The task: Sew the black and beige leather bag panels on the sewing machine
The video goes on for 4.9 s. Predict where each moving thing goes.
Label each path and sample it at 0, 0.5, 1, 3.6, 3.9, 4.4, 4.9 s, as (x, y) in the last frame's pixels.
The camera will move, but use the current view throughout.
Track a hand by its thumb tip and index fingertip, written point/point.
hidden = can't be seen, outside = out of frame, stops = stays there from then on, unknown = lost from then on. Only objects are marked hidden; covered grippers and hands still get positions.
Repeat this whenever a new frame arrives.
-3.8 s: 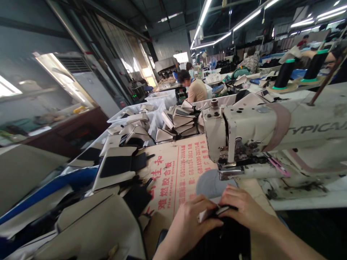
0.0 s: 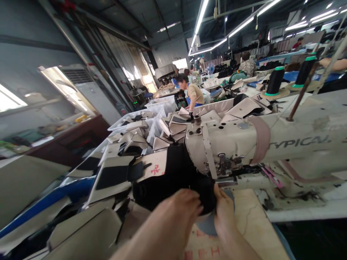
black and beige leather bag: (169, 185) (168, 196) (169, 196) (134, 225) (144, 203) stops
left hand: (201, 201)/(203, 199) (208, 181)/(198, 182) (206, 180)/(209, 193) (205, 194)/(203, 189) (221, 225)/(225, 230) (218, 210)/(223, 215) (230, 245)/(239, 246)
right hand: (215, 185)/(209, 186) (217, 186)/(211, 188) (214, 187)/(211, 187) (285, 223)/(281, 220) (242, 227)/(238, 228) (230, 210)/(225, 205) (249, 241)/(254, 256)

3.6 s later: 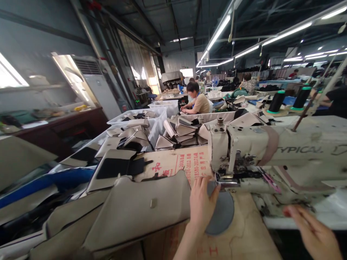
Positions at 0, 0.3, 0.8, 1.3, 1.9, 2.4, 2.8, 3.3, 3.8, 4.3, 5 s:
black and beige leather bag: (144, 207) (154, 190) stops
pink thread snips: (271, 182) (271, 182) (271, 182) (271, 182) (277, 188) (256, 219) (235, 216) (242, 207) (245, 199) (244, 201) (244, 204)
left hand: (215, 186)/(213, 181) (229, 213)/(231, 218) (225, 202)/(229, 207) (238, 226)/(246, 229) (238, 214)/(239, 217) (230, 213)/(231, 216) (223, 211)/(224, 215) (224, 208)/(226, 210) (214, 179)/(216, 178) stops
right hand: (283, 217)/(280, 217) (247, 217)/(241, 220) (237, 200)/(230, 199) (254, 226)/(257, 241) (277, 195)/(275, 188) (254, 224)/(243, 215) (232, 212)/(230, 221) (228, 202)/(229, 208) (233, 195)/(235, 195) (232, 197)/(234, 199) (232, 199)/(236, 203)

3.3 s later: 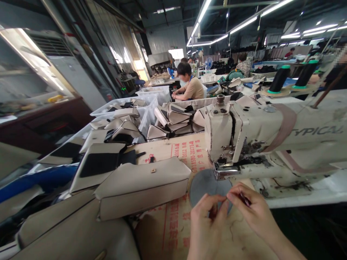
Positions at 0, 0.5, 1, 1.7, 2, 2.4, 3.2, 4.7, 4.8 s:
pink thread snips: (245, 199) (244, 188) (243, 190) (243, 193) (242, 196) (235, 175) (234, 183) (235, 174) (235, 174)
left hand: (225, 204)/(227, 205) (212, 171)/(214, 169) (213, 170)/(214, 168) (214, 172)/(215, 169) (214, 172)/(216, 171) (214, 170)/(217, 172) (219, 191)/(224, 178) (213, 171)/(216, 168) (213, 171)/(216, 168)
right hand: (230, 197)/(230, 202) (233, 185)/(234, 185) (231, 188)/(233, 189) (232, 190)/(235, 193) (232, 194)/(235, 197) (225, 174)/(226, 171) (223, 185)/(226, 188) (226, 172)/(230, 173) (226, 172)/(230, 173)

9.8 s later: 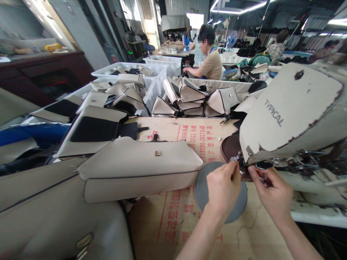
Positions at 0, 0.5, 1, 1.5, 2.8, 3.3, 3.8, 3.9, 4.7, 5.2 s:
pink thread snips: (264, 179) (265, 180) (255, 173) (249, 170) (304, 226) (285, 194) (264, 195) (268, 192) (249, 163) (268, 193)
left hand: (237, 169)/(241, 168) (238, 169)/(241, 168) (237, 169)/(242, 167) (236, 170)/(242, 167) (257, 199)/(262, 198) (266, 223)/(268, 232) (316, 177)/(296, 162) (314, 170)/(303, 171) unknown
right hand: (252, 174)/(255, 175) (253, 174)/(256, 175) (246, 169)/(250, 168) (245, 169)/(249, 172) (292, 241)/(291, 238) (275, 196)/(255, 188) (255, 191)/(245, 197) (259, 186)/(250, 193) (246, 157)/(234, 162) (254, 164)/(241, 177)

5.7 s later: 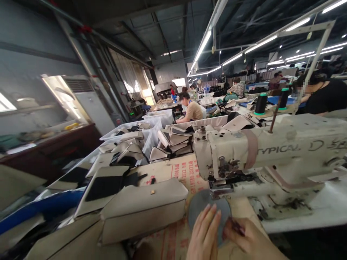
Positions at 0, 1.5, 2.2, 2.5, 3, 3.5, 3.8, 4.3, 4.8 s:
pink thread snips: (237, 228) hidden (232, 196) (231, 197) (233, 199) (230, 196) (226, 196) (218, 194) (216, 192)
left hand: (215, 238)/(225, 220) (215, 202)/(220, 202) (205, 186)/(208, 188) (206, 186)/(208, 189) stops
right hand: (224, 227)/(228, 238) (231, 201)/(229, 202) (225, 193)/(225, 197) (225, 194)/(222, 194) (225, 196)/(224, 197) (224, 197)/(228, 192) (226, 200)/(224, 194) (219, 197)/(217, 194) (217, 195)/(214, 191)

